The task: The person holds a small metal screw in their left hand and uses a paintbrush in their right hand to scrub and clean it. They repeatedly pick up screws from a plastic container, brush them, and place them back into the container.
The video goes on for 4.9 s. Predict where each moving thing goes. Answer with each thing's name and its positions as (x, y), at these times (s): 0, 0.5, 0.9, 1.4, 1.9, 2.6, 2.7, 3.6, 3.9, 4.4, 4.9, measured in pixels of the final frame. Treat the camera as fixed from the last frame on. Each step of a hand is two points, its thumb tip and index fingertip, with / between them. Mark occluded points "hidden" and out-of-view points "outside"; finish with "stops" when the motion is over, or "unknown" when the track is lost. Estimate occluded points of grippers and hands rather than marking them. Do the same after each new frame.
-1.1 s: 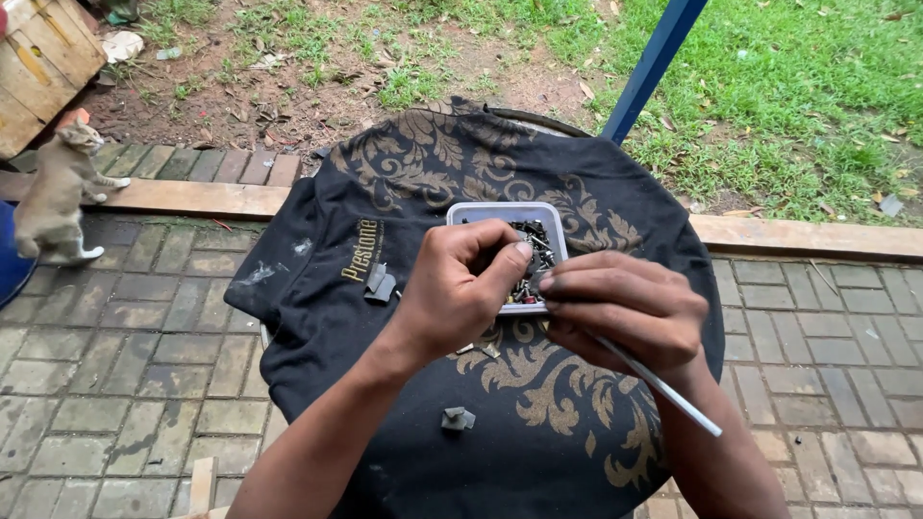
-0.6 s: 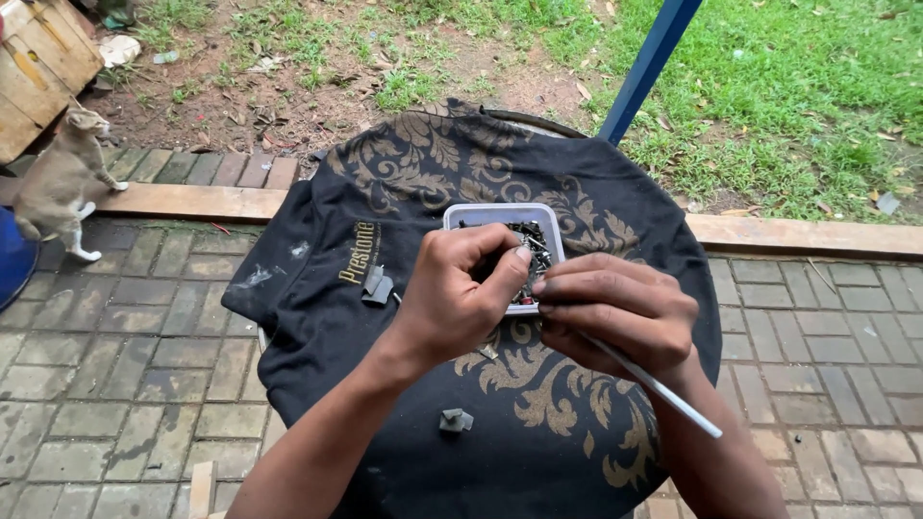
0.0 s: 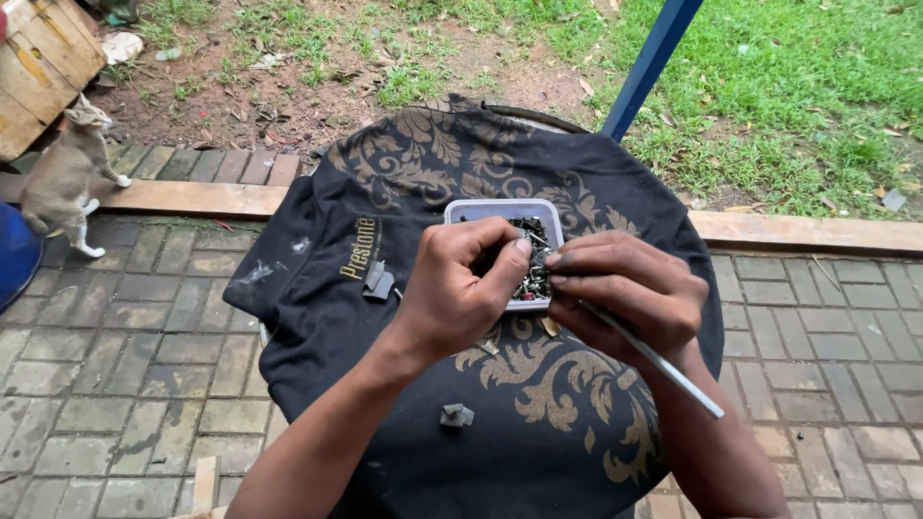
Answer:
thin white-handled paintbrush: (648, 353) (624, 360) (607, 331) (438, 342) (399, 314) stops
small grey metal piece: hidden hidden (464, 344) hidden hidden (540, 276) (544, 276) (547, 253) (551, 256) (553, 254) (566, 243)
left hand: (520, 236)/(527, 274) (517, 237)/(523, 272) (506, 225)/(511, 259) (482, 207)/(490, 238) (507, 223)/(507, 253) (499, 215)/(510, 250) (503, 220)/(514, 251) (531, 243)/(534, 268) (537, 246)/(537, 271) (536, 242)/(537, 271) (529, 237)/(538, 270)
right hand: (538, 292)/(553, 291) (520, 311)/(532, 308) (520, 312)/(526, 308) (503, 368)/(503, 359) (496, 357)/(501, 349) (536, 282)/(560, 285) (536, 282)/(563, 289) (546, 260)/(558, 258) (551, 259)/(564, 262) (559, 252)/(572, 258) (570, 242)/(584, 243)

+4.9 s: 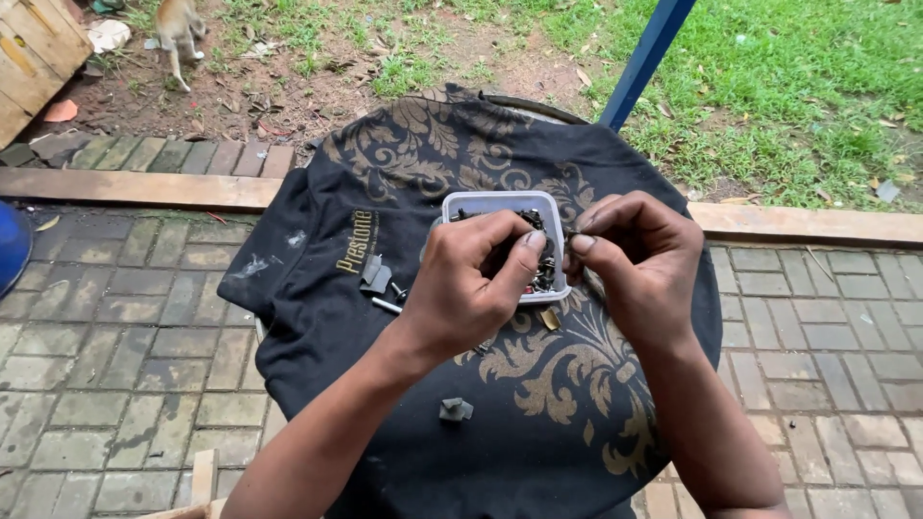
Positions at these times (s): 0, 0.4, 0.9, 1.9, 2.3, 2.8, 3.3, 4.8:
thin white-handled paintbrush: (395, 308) (395, 308) (395, 308) (395, 308) (395, 308) (395, 308) (395, 308) (436, 345)
small grey metal piece: (568, 235) (558, 248) (557, 256) (550, 234) hidden hidden hidden (469, 183)
left hand: (532, 229)/(541, 263) (539, 241)/(543, 267) (544, 243)/(546, 265) (531, 220)/(536, 249) (509, 201)/(527, 211) (463, 160)/(468, 153) (439, 136)/(446, 131) (488, 193)/(473, 170)
right hand: (572, 234)/(586, 235) (560, 245)/(572, 248) (558, 254)/(570, 259) (554, 242)/(556, 234) (591, 202)/(598, 194) (528, 246)/(526, 229) (482, 289)/(483, 284) (487, 351)/(482, 350)

